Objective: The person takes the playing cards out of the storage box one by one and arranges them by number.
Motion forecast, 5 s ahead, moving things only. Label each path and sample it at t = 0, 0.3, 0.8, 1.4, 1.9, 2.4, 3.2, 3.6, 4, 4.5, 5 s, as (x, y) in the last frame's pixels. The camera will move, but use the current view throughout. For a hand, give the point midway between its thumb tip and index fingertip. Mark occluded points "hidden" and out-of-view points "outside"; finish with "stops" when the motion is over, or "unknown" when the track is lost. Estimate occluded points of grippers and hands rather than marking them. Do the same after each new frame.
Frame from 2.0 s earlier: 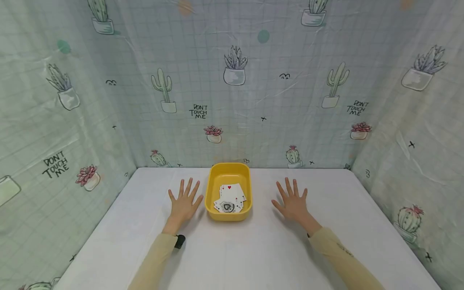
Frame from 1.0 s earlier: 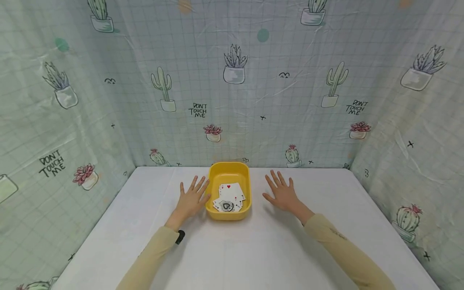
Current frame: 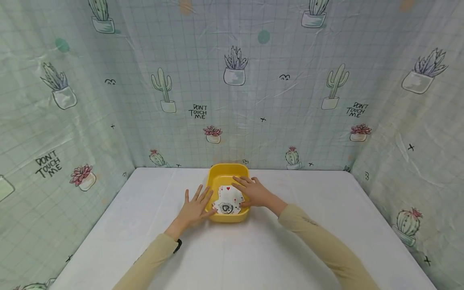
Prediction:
ace of spades playing card: (226, 209) (226, 209) (226, 209) (226, 209) (229, 206) (230, 205) (231, 201) (232, 198) (232, 192) (238, 189) (248, 186)
right hand: (234, 195) (229, 202) (227, 206) (225, 206) (228, 207) (229, 207) (230, 203) (231, 199) (232, 193) (237, 189) (247, 187)

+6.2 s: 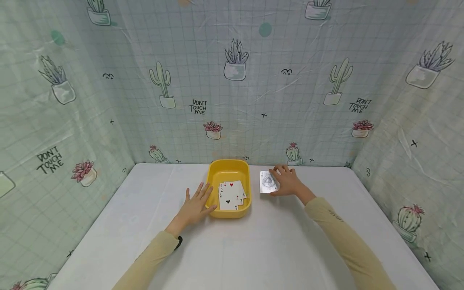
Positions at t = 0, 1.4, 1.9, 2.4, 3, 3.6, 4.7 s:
right hand: (268, 183) (265, 188) (266, 187) (262, 183) (252, 180) (242, 184) (227, 197)

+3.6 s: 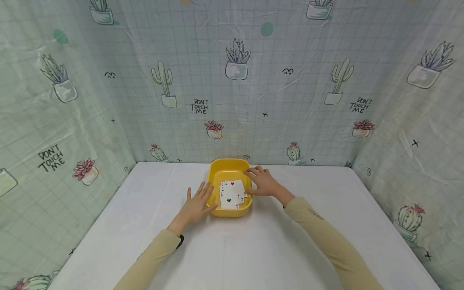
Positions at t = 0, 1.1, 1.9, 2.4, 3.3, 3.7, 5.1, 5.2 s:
ace of clubs playing card: (229, 200) (229, 200) (230, 200) (230, 200) (231, 193) (237, 187) (263, 181) (266, 180)
right hand: (242, 183) (228, 196) (228, 201) (227, 201) (230, 194) (235, 189) (261, 182) (264, 181)

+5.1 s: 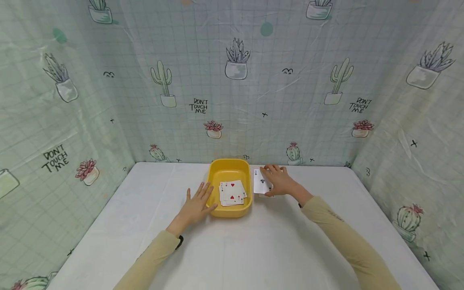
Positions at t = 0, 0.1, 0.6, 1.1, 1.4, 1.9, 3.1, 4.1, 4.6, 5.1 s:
ace of clubs playing card: (262, 181) (266, 180) (276, 180) (282, 185) (284, 187) stops
right hand: (261, 182) (264, 181) (276, 180) (281, 185) (283, 187) (282, 189) (281, 189) (272, 184) (263, 182) (249, 182)

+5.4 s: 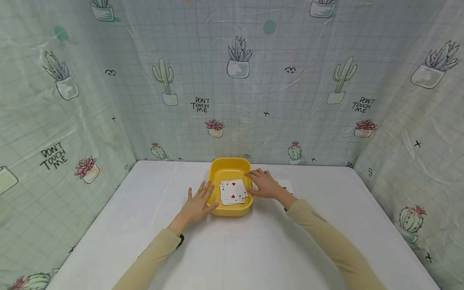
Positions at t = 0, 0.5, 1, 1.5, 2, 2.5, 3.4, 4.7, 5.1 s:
two of hearts playing card: (233, 190) (233, 190) (233, 190) (233, 190) (234, 191) (234, 191) (233, 188) (254, 184) (263, 189)
right hand: (245, 183) (235, 184) (230, 189) (228, 191) (227, 192) (227, 191) (226, 188) (249, 184) (258, 188)

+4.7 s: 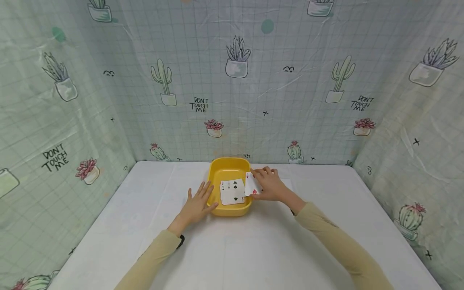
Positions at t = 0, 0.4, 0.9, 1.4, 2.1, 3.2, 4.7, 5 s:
two of hearts playing card: (254, 184) (263, 188) (268, 198) (270, 208) stops
right hand: (249, 184) (258, 188) (264, 198) (264, 207) (262, 211) (263, 210) (254, 191) (249, 189)

